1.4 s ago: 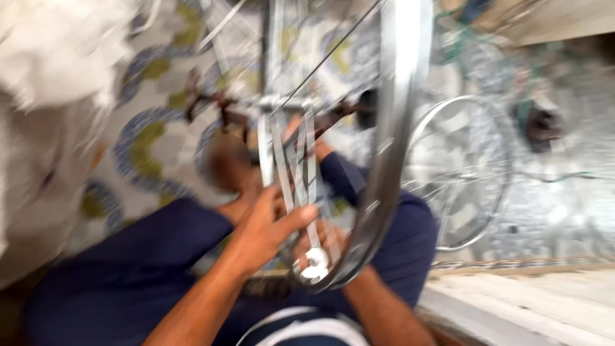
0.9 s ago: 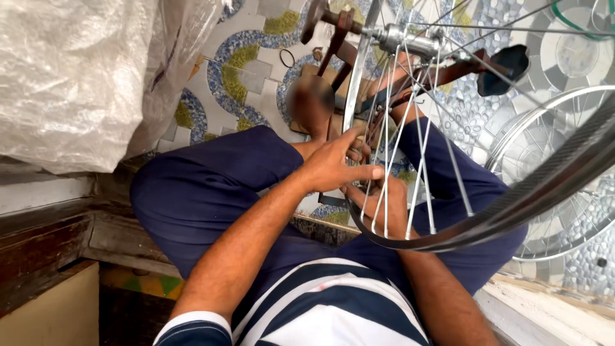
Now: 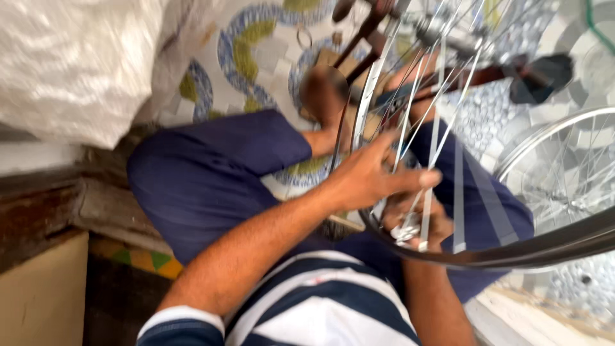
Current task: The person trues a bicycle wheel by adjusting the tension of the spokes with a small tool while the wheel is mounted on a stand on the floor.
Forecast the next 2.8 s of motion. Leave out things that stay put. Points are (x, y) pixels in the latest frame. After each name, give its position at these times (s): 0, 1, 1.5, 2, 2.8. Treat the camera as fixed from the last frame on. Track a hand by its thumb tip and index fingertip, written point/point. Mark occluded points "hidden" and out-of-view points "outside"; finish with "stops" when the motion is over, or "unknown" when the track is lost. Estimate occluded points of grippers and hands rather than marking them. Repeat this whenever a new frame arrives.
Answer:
bicycle wheel with dark rim: (471, 96) (462, 104) (469, 109) stops
small silver spoke wrench: (406, 231) (375, 185) (366, 187) (364, 186) (368, 182)
left hand: (428, 182)/(390, 133) (374, 161)/(380, 151) (373, 171)/(378, 160) (373, 203)/(369, 182) (384, 169)/(376, 127)
right hand: (423, 213)/(398, 188) (380, 193)/(386, 171) (365, 198)/(372, 179) (366, 210)/(372, 196) (367, 187)/(370, 170)

